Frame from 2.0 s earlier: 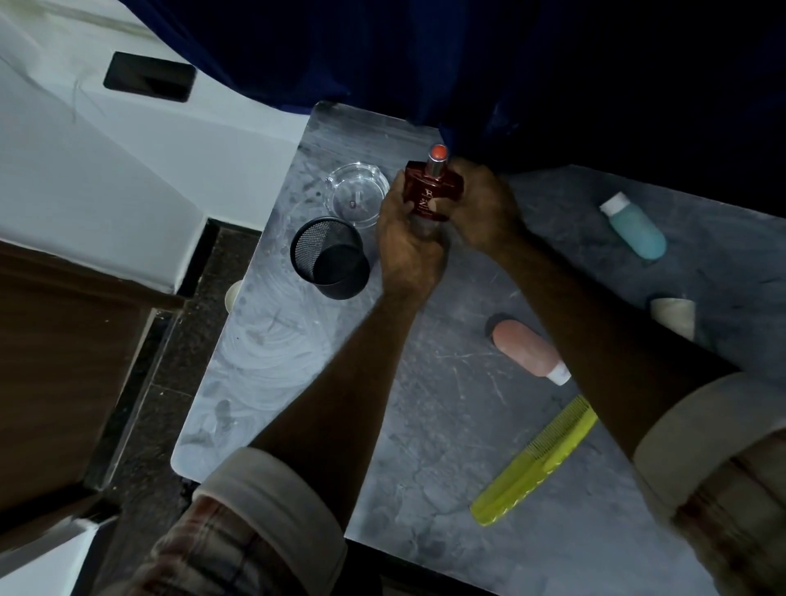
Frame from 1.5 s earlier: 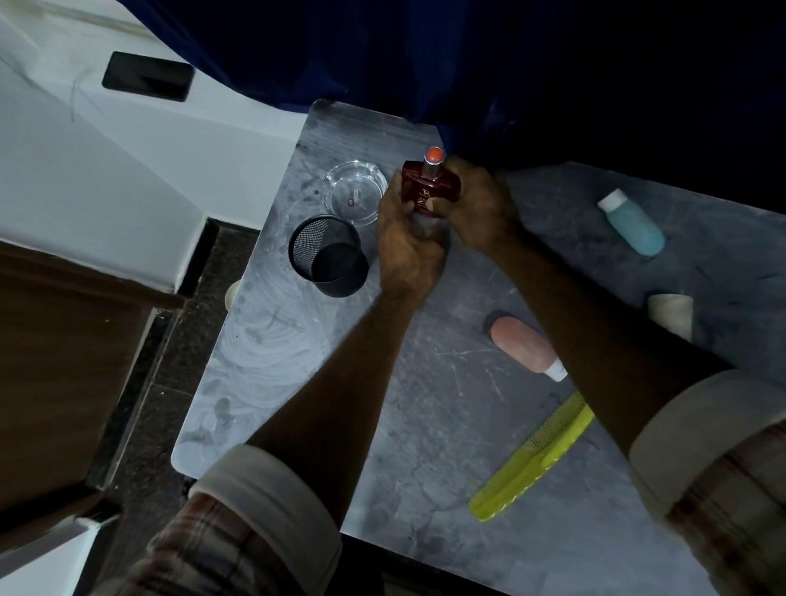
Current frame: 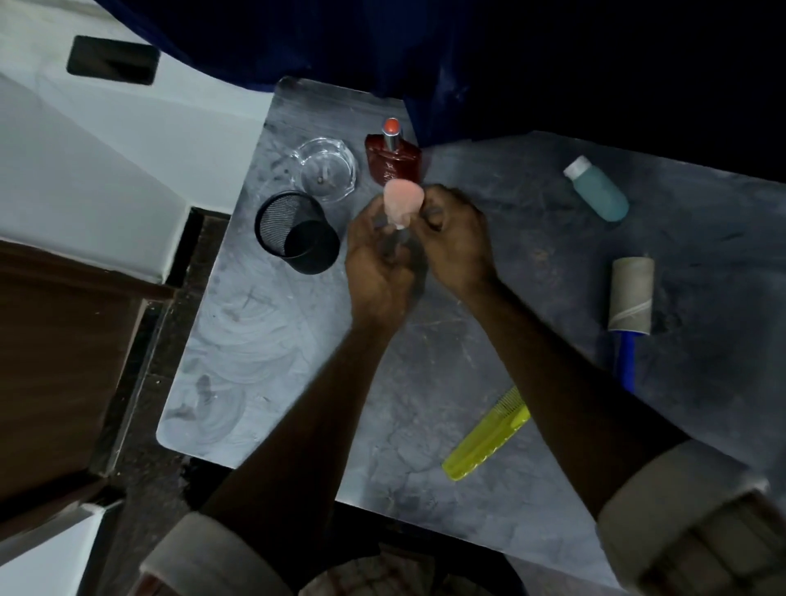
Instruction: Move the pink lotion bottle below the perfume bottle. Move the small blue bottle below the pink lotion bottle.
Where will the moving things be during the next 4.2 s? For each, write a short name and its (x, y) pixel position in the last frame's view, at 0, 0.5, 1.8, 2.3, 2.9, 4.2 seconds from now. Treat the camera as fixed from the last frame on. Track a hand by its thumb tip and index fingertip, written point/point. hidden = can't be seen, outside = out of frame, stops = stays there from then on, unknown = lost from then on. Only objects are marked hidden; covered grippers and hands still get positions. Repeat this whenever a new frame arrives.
pink lotion bottle: (403, 202) (375, 195) (374, 198) (380, 206) stops
left hand: (399, 244)/(380, 206) (393, 239)/(364, 202) (405, 236)/(362, 197) (405, 245)/(371, 207) (409, 247)/(370, 207) (618, 207)/(616, 181)
right hand: (409, 215)/(414, 202) (385, 206)/(390, 194) (417, 206)/(421, 185) (391, 219)/(391, 197) (389, 219)/(391, 194) (609, 287)/(620, 260)

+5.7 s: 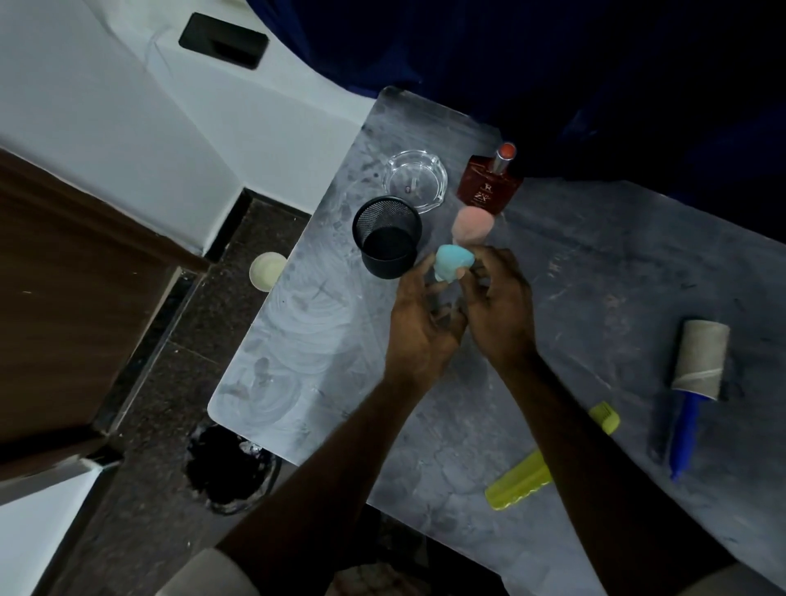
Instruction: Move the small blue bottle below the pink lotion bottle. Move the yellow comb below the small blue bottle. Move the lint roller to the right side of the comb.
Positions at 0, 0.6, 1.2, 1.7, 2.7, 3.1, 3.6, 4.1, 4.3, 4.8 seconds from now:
yellow comb: (547, 461) (547, 461) (547, 461) (561, 447) (546, 313) (512, 267) (503, 267) stops
left hand: (468, 305)/(440, 252) (462, 310)/(429, 256) (523, 433)/(514, 407) (550, 493)/(534, 455) (525, 342)/(515, 342) (482, 318)/(468, 304) (495, 324)/(470, 301) (491, 322)/(469, 300) (492, 321)/(469, 299) (525, 350)/(512, 328)
right hand: (465, 269)/(467, 246) (464, 273)/(469, 244) (585, 366)/(596, 334) (653, 432)/(661, 398) (578, 315)/(595, 295) (542, 245)/(553, 229) (526, 242)/(534, 211) (530, 229)/(537, 206) (529, 229)/(537, 204) (636, 290)/(652, 272)

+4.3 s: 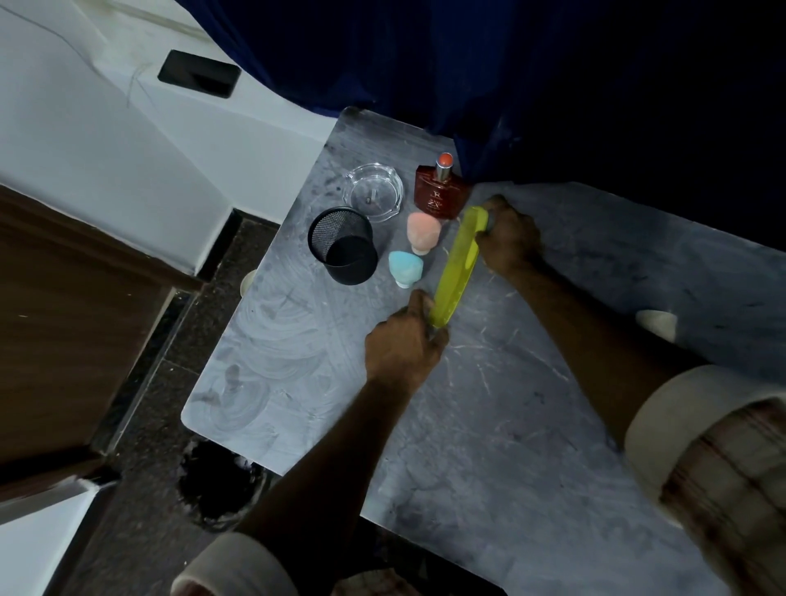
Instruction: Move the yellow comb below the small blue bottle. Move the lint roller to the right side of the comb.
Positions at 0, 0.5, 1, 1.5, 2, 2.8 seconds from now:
lint roller with blue handle: (657, 324) (657, 324) (660, 376) (660, 374) (545, 295) (508, 276)
left hand: (448, 321)/(427, 301) (474, 346)/(463, 325) (613, 444)/(612, 415) (629, 447)/(619, 414) (500, 359)/(527, 349) (481, 344)/(481, 314)
right hand: (482, 232)/(489, 208) (574, 283)/(589, 266) (642, 415)/(653, 420) (641, 410)/(642, 414) (524, 330)/(526, 339) (497, 305)/(510, 311)

